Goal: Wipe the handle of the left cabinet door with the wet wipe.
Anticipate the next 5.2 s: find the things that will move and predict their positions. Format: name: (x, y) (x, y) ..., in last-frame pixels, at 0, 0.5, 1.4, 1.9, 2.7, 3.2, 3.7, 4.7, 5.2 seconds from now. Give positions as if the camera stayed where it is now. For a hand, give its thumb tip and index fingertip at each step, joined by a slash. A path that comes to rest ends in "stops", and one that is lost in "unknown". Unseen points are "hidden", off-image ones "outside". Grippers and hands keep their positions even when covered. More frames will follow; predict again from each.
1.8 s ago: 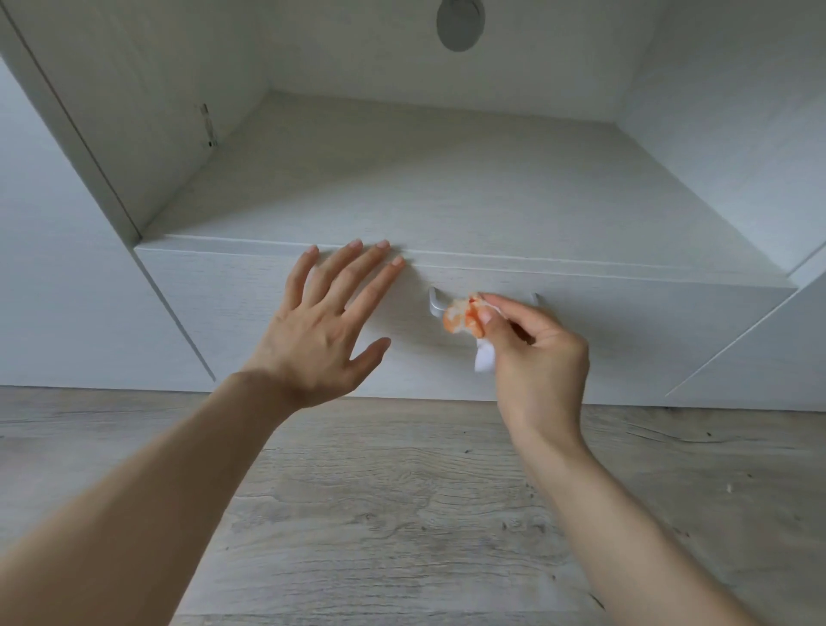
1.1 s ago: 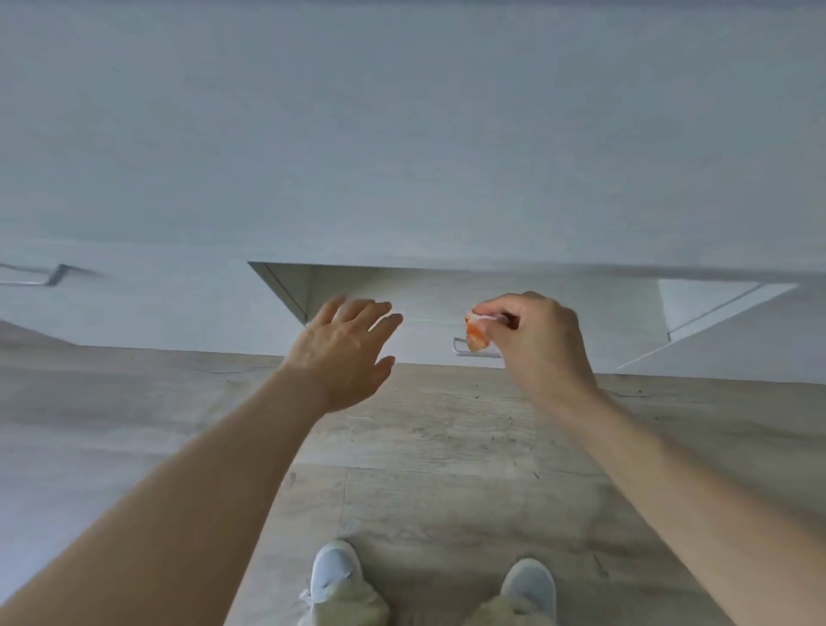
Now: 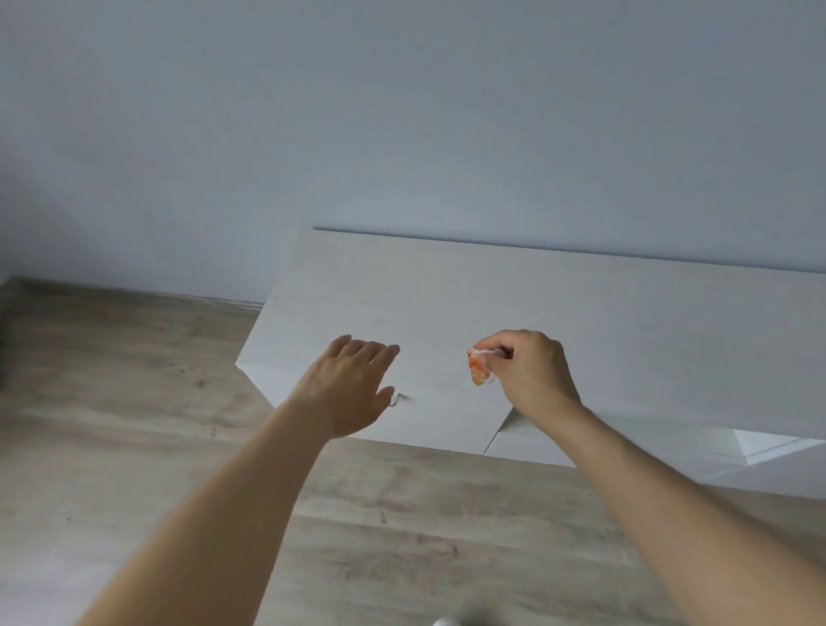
white wet wipe with orange stains: (480, 364) (414, 347) (391, 401) (391, 403) (395, 404) (386, 408) (394, 410) (386, 410) (380, 403)
left hand: (396, 379)/(400, 334) (344, 374)/(349, 340) (356, 398)/(342, 373) (358, 398)/(341, 374) (362, 396)/(341, 373) stops
right hand: (489, 354)/(473, 354) (418, 339)/(407, 341) (398, 399)/(397, 397) (402, 404)/(394, 407) (399, 403)/(393, 397) (390, 410)/(389, 402) (395, 407)/(394, 399) (386, 408)/(388, 400) (389, 407)/(382, 398)

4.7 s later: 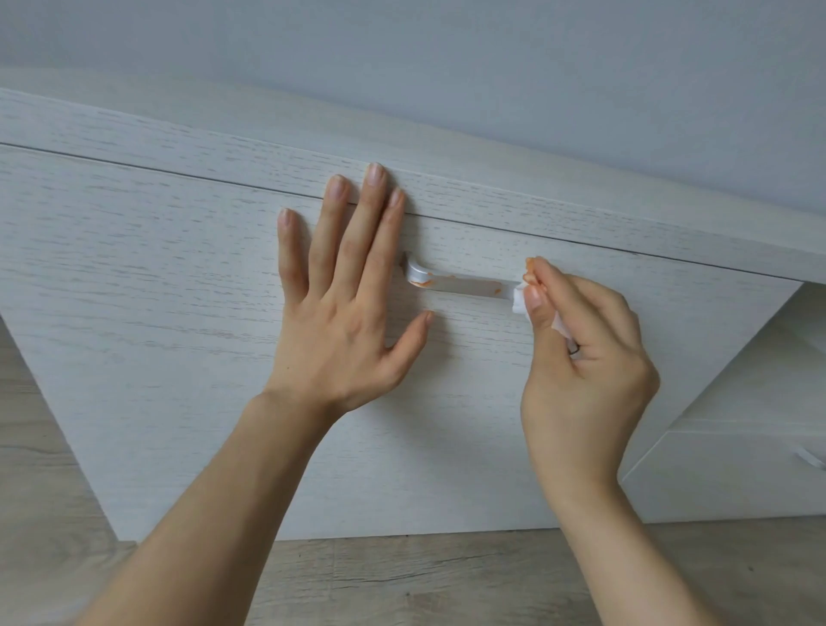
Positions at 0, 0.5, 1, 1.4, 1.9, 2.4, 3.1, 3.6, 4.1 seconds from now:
white wet wipe with orange stains: (532, 299) (492, 297) (498, 298) (521, 295) (465, 293) (482, 292) (468, 304) (483, 294) (446, 295)
left hand: (430, 289)/(379, 181) (432, 288)/(381, 183) (430, 288)/(379, 181) (430, 287)/(380, 182) (430, 290)/(379, 181) (393, 289)/(369, 194) stops
right hand: (539, 289)/(544, 255) (524, 306)/(514, 265) (496, 287)/(502, 262) (532, 288)/(533, 263) (474, 288)/(475, 264) (481, 288)/(484, 263) (461, 292)/(461, 267) (468, 287)/(485, 247) (451, 281)/(444, 258)

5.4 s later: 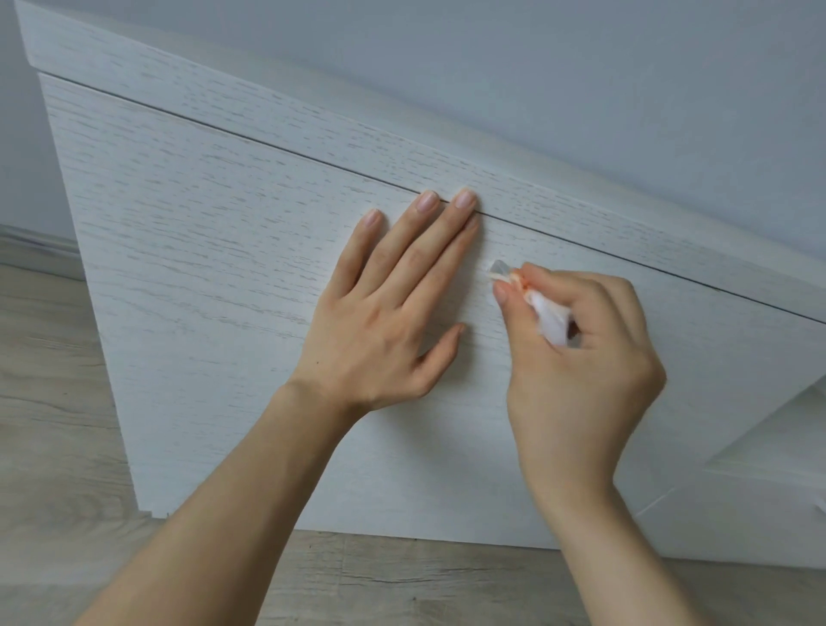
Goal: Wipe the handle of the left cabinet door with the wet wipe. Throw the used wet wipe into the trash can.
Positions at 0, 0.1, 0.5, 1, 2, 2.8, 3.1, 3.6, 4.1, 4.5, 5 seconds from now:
white wet wipe with orange stains: (541, 306) (537, 306) (573, 322) (613, 336) (569, 306) (719, 24) hidden hidden hidden hidden hidden
left hand: (458, 302)/(461, 202) (456, 304)/(457, 201) (460, 305)/(458, 201) (463, 306)/(455, 202) (471, 324)/(465, 214) (572, 94)/(487, 102) unknown
right hand: (510, 284)/(523, 278) (509, 283)/(519, 276) (559, 302)/(578, 276) (599, 322)/(628, 306) (558, 295)/(560, 284) (735, 18)/(704, 2) unknown

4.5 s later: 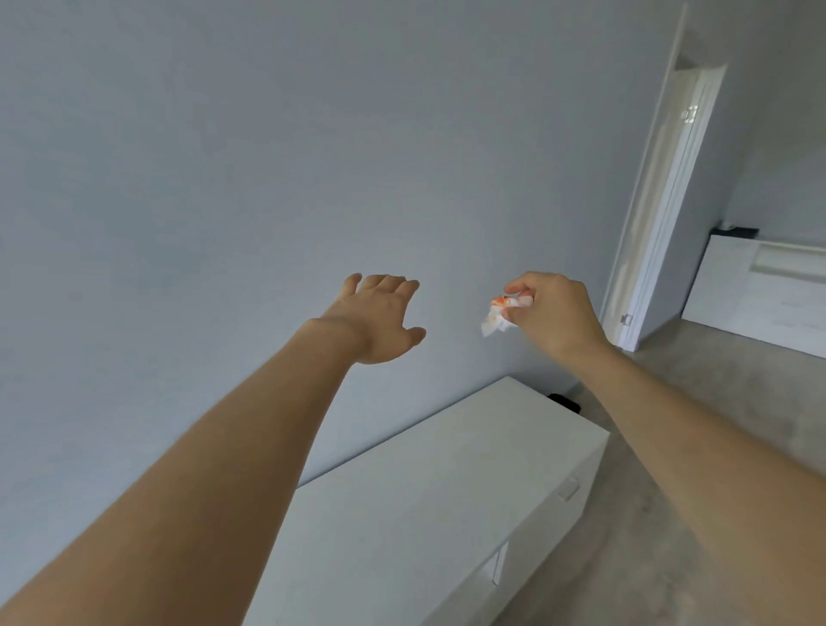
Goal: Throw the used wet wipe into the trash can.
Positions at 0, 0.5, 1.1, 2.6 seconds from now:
white wet wipe with orange stains: (502, 312) (606, 270) (696, 260) (580, 342)
left hand: (423, 324)/(415, 274) (558, 279)/(553, 249) (645, 267)/(634, 246) (570, 349)/(556, 344)
right hand: (503, 305)/(504, 290) (610, 264)/(609, 255) (696, 253)/(694, 248) (580, 339)/(578, 341)

